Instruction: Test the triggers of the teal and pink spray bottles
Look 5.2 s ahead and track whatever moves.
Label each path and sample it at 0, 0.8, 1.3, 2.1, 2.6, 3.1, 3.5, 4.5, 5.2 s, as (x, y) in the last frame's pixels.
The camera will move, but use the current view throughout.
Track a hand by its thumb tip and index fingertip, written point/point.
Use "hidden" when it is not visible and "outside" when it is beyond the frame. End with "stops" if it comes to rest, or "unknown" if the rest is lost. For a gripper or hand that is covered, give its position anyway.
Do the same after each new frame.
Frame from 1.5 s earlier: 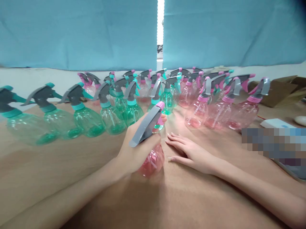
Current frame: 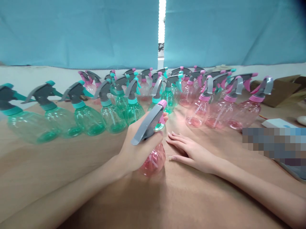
pink spray bottle with grey trigger head: (152, 144) (149, 145) (151, 144) (151, 144) (172, 145) (193, 136) (183, 114) (177, 106) (177, 105)
left hand: (159, 133)/(168, 118) (157, 136)/(161, 132) (155, 133)/(161, 126) (158, 132)/(164, 117) (182, 132)/(184, 111) (208, 136)/(196, 109) (172, 144)/(171, 132) (169, 143)/(170, 136) (169, 141)/(169, 137)

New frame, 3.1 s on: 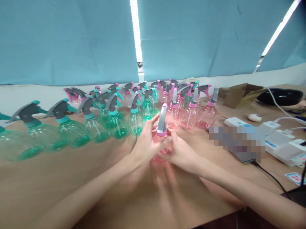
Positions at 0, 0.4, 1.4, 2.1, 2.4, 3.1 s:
pink spray bottle with grey trigger head: (162, 139) (159, 121) (154, 115) stops
pink spray bottle with grey trigger head: (174, 111) (174, 111) (174, 111) (174, 111) (173, 112) (170, 133)
left hand: (170, 138)/(162, 117) (149, 148)/(149, 137) (147, 147)/(148, 141) (147, 146)/(148, 142) (147, 146)/(148, 142) (149, 144)/(147, 136)

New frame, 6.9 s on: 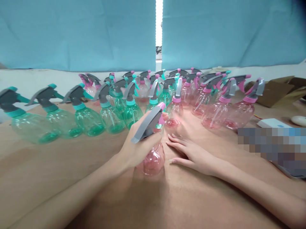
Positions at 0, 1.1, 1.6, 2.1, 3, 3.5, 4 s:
left hand: (159, 133)/(165, 120) (161, 138)/(165, 120) (154, 137)/(159, 129) (157, 139)/(167, 112) (159, 136)/(164, 113) (159, 136)/(165, 116) unknown

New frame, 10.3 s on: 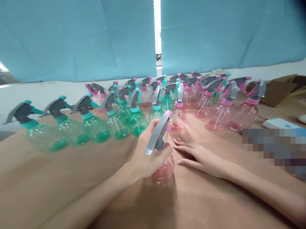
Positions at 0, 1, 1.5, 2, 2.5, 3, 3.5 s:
pink spray bottle with grey trigger head: hidden (187, 150) (207, 124) (199, 109) (197, 107) stops
right hand: (179, 164)/(172, 146) (184, 173)/(184, 140) (207, 132)/(209, 117) (199, 114)/(200, 105) (200, 114)/(203, 99) (235, 111)/(235, 107) (218, 110)/(224, 104)

